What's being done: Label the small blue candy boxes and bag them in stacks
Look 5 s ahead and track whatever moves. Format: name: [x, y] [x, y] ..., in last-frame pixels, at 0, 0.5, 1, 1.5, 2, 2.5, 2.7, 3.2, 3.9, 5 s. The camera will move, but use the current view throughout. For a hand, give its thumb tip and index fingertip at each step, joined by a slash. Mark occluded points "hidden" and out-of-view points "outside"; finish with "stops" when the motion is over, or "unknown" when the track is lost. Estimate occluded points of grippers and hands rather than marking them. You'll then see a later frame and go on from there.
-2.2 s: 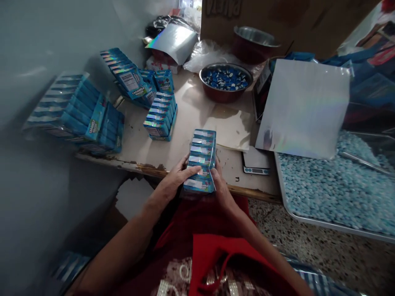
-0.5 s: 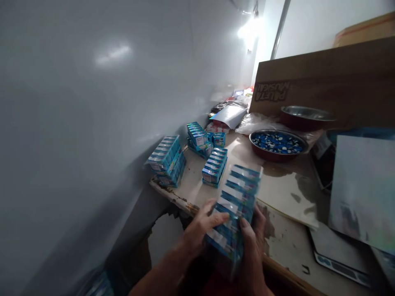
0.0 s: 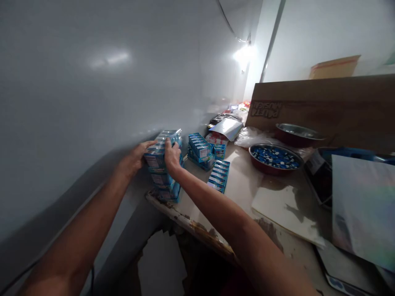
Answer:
stack of blue candy boxes: [218, 176] [218, 176] [221, 178] [250, 248] [249, 266] [253, 268] [253, 268] [253, 268] [254, 265] [250, 271]
clear plastic bag: hidden hidden hidden [288, 206] [287, 180] [239, 186] [242, 187] [243, 187] [251, 193] [245, 195]
left hand: [155, 134]/[160, 146] [215, 208]/[199, 191] [231, 196]/[208, 173] outside/[225, 243] [259, 289]/[229, 252] [232, 216]/[229, 207] [240, 215]/[243, 210] [240, 214]/[237, 220] [236, 213]/[236, 216] [235, 231]/[235, 237]

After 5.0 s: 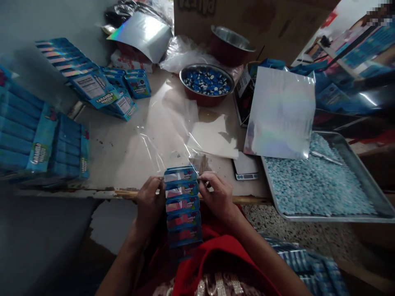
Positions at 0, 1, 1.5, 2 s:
stack of blue candy boxes: [183, 210] [192, 218] [193, 215] [182, 213]
clear plastic bag: [170, 144] [204, 159] [200, 190] [184, 205]
left hand: [165, 185]/[165, 191] [177, 195]/[177, 192] [179, 222]/[184, 217] [181, 268]/[173, 239]
right hand: [203, 183]/[200, 185] [216, 210]/[215, 213] [220, 223]/[220, 227] [221, 260]/[221, 250]

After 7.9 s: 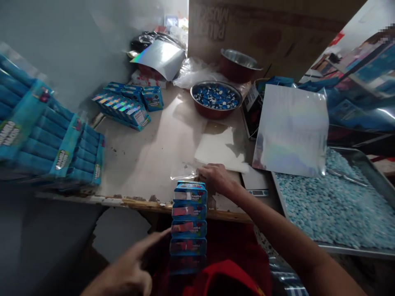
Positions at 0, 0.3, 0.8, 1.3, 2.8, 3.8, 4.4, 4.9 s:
stack of blue candy boxes: [189, 226] [189, 226] [189, 226] [187, 225] [191, 228] [197, 197] [198, 199] [112, 150]
clear plastic bag: [184, 152] [185, 144] [187, 150] [188, 154] [193, 203] [199, 199] [198, 202] [112, 146]
right hand: [201, 175]/[204, 178] [197, 174]/[200, 175] [203, 182]/[205, 186] [207, 183]/[209, 188] [219, 249]/[219, 255] [216, 238]/[213, 217] [221, 215]/[216, 184] unknown

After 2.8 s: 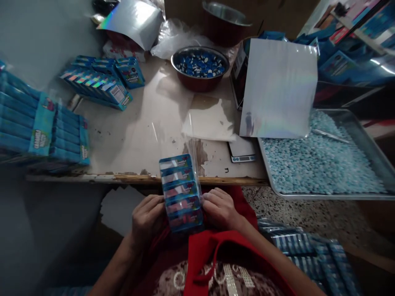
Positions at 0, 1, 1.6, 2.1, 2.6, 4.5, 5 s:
stack of blue candy boxes: [181, 193] [183, 164] [181, 163] [94, 128] stops
stack of blue candy boxes: [98, 87] [98, 87] [98, 87] [98, 87] [98, 87] hidden [173, 166]
clear plastic bag: [178, 169] [184, 162] [182, 163] [95, 124] [95, 128] stops
clear plastic bag: hidden hidden hidden hidden [208, 121] [204, 105] [211, 108]
left hand: [166, 208]/[170, 211] [177, 197]/[180, 195] [167, 169]/[165, 150] [81, 122]/[94, 121] unknown
right hand: [205, 204]/[205, 210] [203, 197]/[199, 181] [202, 174]/[199, 150] unknown

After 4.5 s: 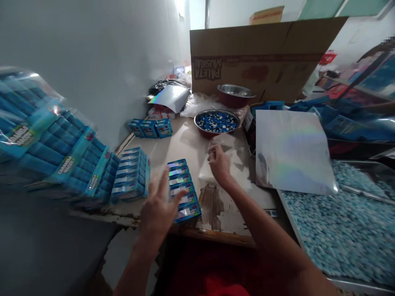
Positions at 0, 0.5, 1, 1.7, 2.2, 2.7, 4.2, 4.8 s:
stack of blue candy boxes: hidden [190, 215] [202, 245] [202, 247] [202, 247] [201, 244] [198, 242] [205, 243]
clear plastic bag: [221, 156] [227, 162] [236, 170] [201, 163] [200, 173] [194, 177] [199, 178] [194, 182]

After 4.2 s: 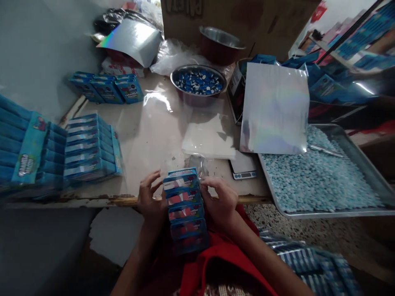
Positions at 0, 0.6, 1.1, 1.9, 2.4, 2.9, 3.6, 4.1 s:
stack of blue candy boxes: [186, 210] [193, 210] [191, 213] [190, 213] [187, 216] [182, 214] [175, 215] [171, 214]
clear plastic bag: [182, 148] [177, 153] [186, 157] [181, 158] [173, 158] [172, 158] [164, 167] [157, 162]
left hand: [169, 187]/[159, 178] [169, 184]/[160, 180] [170, 187]/[168, 186] [165, 189]/[160, 184] [159, 188]/[160, 187] [152, 188]/[153, 188] [147, 204]/[146, 201] [146, 204]/[144, 196]
right hand: [205, 184]/[203, 186] [204, 183]/[201, 184] [206, 187]/[205, 188] [203, 188]/[200, 182] [201, 188]/[198, 188] [196, 189]/[193, 186] [189, 187]/[191, 178] [186, 179]/[182, 173]

